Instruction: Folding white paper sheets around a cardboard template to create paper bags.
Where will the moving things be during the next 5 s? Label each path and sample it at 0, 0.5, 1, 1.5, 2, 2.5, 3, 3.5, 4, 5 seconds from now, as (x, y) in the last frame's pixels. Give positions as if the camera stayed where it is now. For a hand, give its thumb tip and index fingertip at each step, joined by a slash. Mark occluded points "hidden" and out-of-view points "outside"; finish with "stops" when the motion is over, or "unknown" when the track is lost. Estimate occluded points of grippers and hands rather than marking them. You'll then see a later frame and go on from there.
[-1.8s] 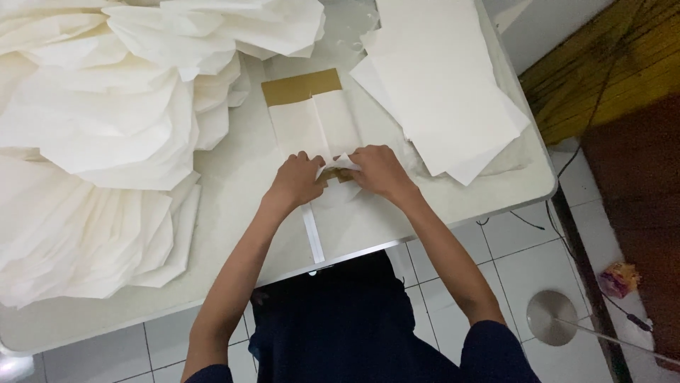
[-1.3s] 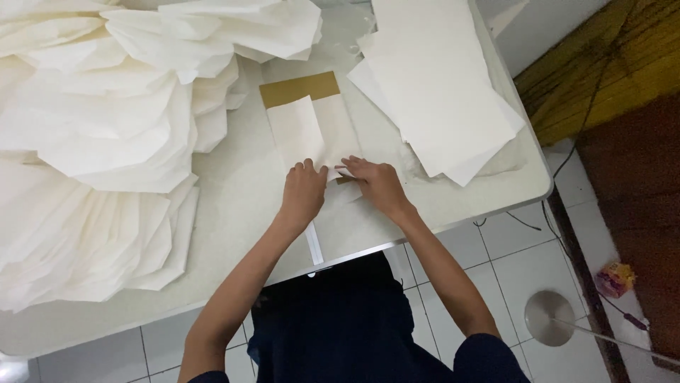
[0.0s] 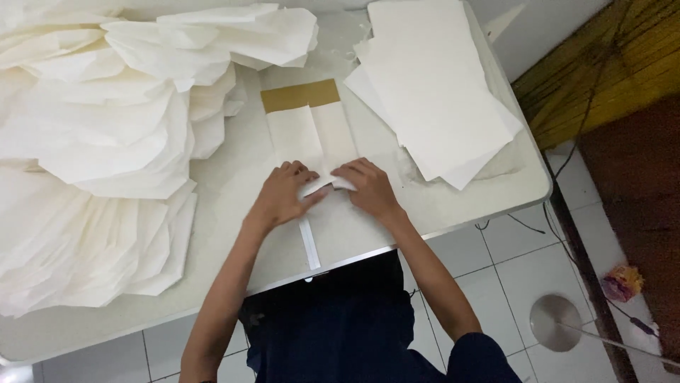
left hand: (328, 192)/(318, 180) (311, 179)/(316, 170) (302, 194)/(308, 156) (302, 193)/(308, 155) (303, 192)/(308, 156) (304, 191)/(306, 159) (306, 182)/(307, 160) (303, 183)/(305, 157) (306, 175)/(307, 149) (310, 173)/(304, 146)
right hand: (353, 183)/(335, 173) (346, 174)/(332, 166) (339, 169)/(333, 159) (332, 166)/(318, 154) (315, 176)/(313, 182) (325, 168)/(311, 167) (336, 163)/(351, 124) (344, 182)/(343, 157) (341, 164)/(339, 163) (331, 151)/(333, 151)

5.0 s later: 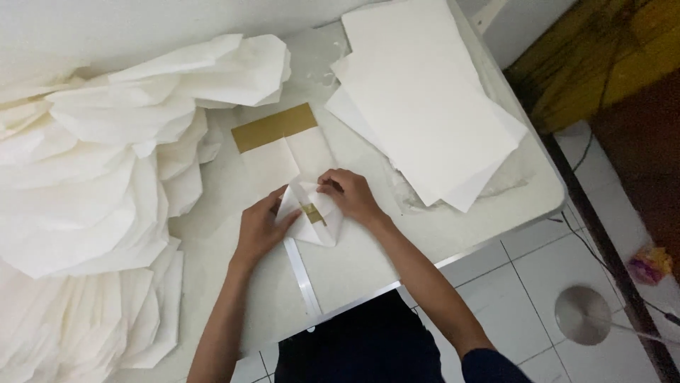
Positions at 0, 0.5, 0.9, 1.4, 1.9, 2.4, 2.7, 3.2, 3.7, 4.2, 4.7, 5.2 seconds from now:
yellow-brown cardboard template: (274, 128) (272, 128) (270, 127) (274, 128) (280, 126) (278, 124) (279, 124) (278, 123) (287, 120) (276, 120) stops
folded white paper bag: (295, 177) (292, 177) (291, 176) (294, 177) (299, 178) (297, 174) (297, 171) (296, 171) (318, 167) (315, 165) stops
left hand: (298, 214)/(288, 185) (300, 211)/(290, 186) (299, 215)/(296, 192) (303, 214)/(291, 185) (291, 204)/(284, 178) (300, 208)/(293, 191) (318, 225)/(297, 188) (311, 213)/(298, 187) (313, 172)/(307, 166) (310, 170)/(304, 161) (314, 166)/(293, 144) (305, 177)/(299, 159)
right hand: (318, 186)/(321, 185) (319, 179)/(321, 183) (324, 197)/(322, 192) (319, 189)/(322, 182) (320, 190)/(322, 188) (316, 199)/(312, 183) (314, 200)/(309, 176) (315, 199)/(305, 177) (317, 203)/(312, 195) (308, 217)/(307, 198) (301, 214)/(301, 193) (302, 213)/(298, 190)

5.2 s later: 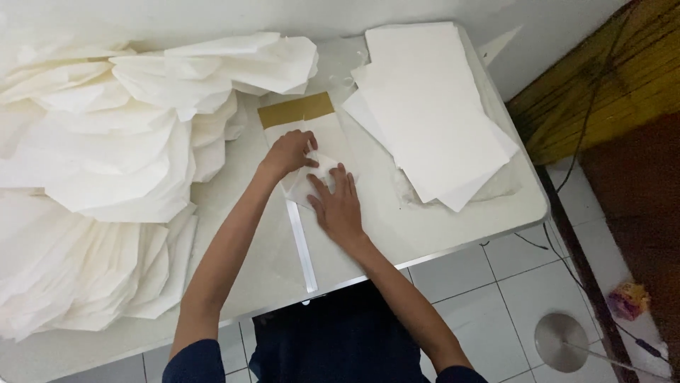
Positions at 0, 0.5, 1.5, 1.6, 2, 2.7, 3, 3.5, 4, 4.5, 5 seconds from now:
folded white paper bag: (326, 151) (328, 150) (321, 143) (318, 142) (311, 152) (312, 160) (309, 158) stops
left hand: (317, 165)/(313, 149) (325, 158)/(312, 149) (323, 171)/(322, 168) (323, 174)/(324, 172) (320, 181)/(322, 181) (309, 195)/(313, 173) (310, 195)/(312, 184) (314, 209)/(314, 192) (326, 230)/(314, 191) (327, 228)/(317, 207) (327, 223)/(321, 221)
right hand: (311, 195)/(311, 174) (311, 195)/(311, 175) (309, 197)/(316, 181) (308, 200)/(318, 182) (334, 195)/(331, 184) (326, 186)/(326, 183) (328, 184)/(322, 185) (325, 187)/(323, 186) (332, 218)/(321, 194) (326, 223)/(323, 194) (332, 204)/(324, 192)

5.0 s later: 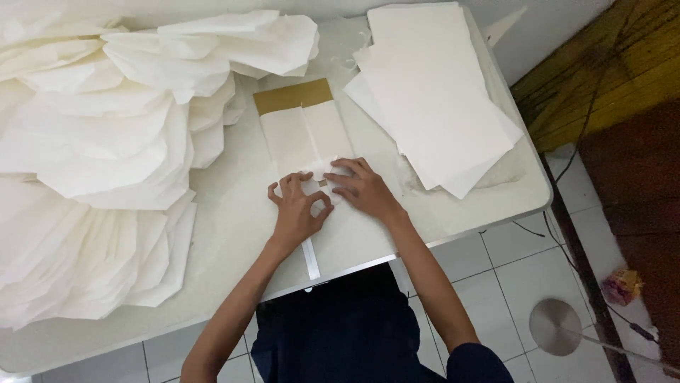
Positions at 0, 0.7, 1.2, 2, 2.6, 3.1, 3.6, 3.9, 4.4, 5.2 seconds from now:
left hand: (329, 209)/(323, 207) (326, 200)/(326, 196) (320, 190)/(320, 182) (318, 184)/(310, 187) (316, 181)/(296, 155) (316, 185)/(309, 174) (314, 194)/(319, 187) (314, 191)/(317, 187) (311, 163)/(306, 137) (319, 155)/(305, 131)
right hand: (335, 190)/(326, 178) (342, 181)/(327, 176) (332, 195)/(332, 179) (336, 183)/(339, 185) (333, 180)/(336, 152) (331, 182)/(328, 172) (337, 184)/(332, 185) (334, 189)/(328, 186) (326, 193)/(323, 178) (322, 151)/(311, 130)

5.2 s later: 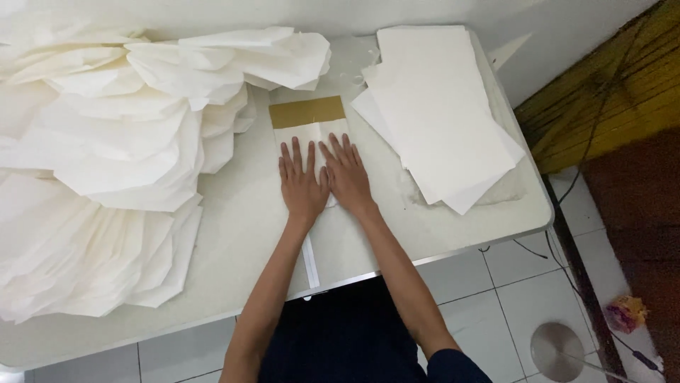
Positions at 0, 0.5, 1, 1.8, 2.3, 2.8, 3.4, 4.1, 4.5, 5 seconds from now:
yellow-brown cardboard template: (307, 112) (307, 112) (307, 110) (232, 105) (245, 153) (200, 172) (307, 191) (325, 189) (328, 188) (320, 192)
folded white paper bag: (317, 154) (317, 157) (315, 161) (293, 127) (309, 148) (346, 134) (374, 77) (356, 81) (332, 67) outside
left hand: (324, 167)/(312, 144) (319, 166)/(299, 144) (293, 155)/(277, 151) (271, 158)/(272, 150) (243, 157)/(234, 150) (130, 189)/(134, 173) (287, 157)/(250, 148) (321, 184)/(312, 151) (310, 174)/(305, 152) (287, 156)/(293, 175)
right hand: (328, 165)/(318, 143) (327, 163)/(321, 143) (325, 159)/(352, 142) (326, 145)/(324, 138) (346, 145)/(347, 139) (375, 130)/(370, 126) (393, 120)/(389, 121) (387, 120)/(387, 118) (375, 109)/(377, 111) outside

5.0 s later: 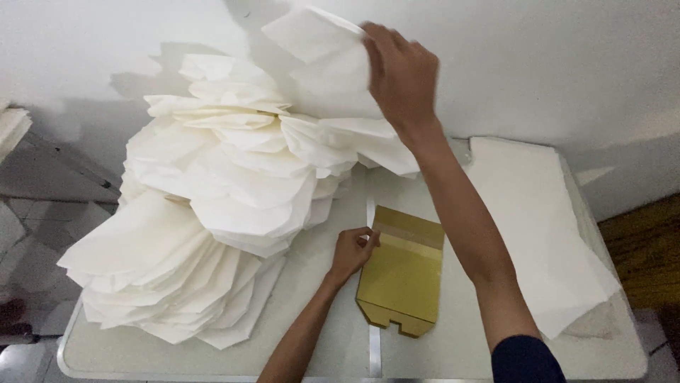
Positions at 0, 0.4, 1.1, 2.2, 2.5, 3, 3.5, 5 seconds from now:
yellow-brown cardboard template: (403, 272) (397, 275) (402, 281) (409, 273) (409, 269) (381, 260) (405, 245) (404, 250)
folded white paper bag: (327, 59) (245, 61) (258, 78) hidden hidden hidden hidden hidden
flat white paper sheet: (537, 229) (537, 229) (537, 229) (537, 230) (538, 231) (508, 242) (467, 257) (396, 316)
left hand: (380, 231)/(379, 248) (376, 227)/(376, 248) (372, 236)/(375, 252) (409, 272)/(379, 243) (406, 260)/(389, 246) (382, 241)/(372, 222) (399, 234)/(382, 222) (377, 260)/(367, 232)
right hand: (369, 38)/(364, 28) (275, 35)/(256, 36) (284, 83)/(279, 65) (496, 251)/(498, 254) (492, 256)/(498, 263) (446, 265)/(451, 273) (421, 267)/(416, 266) (436, 244)/(440, 235)

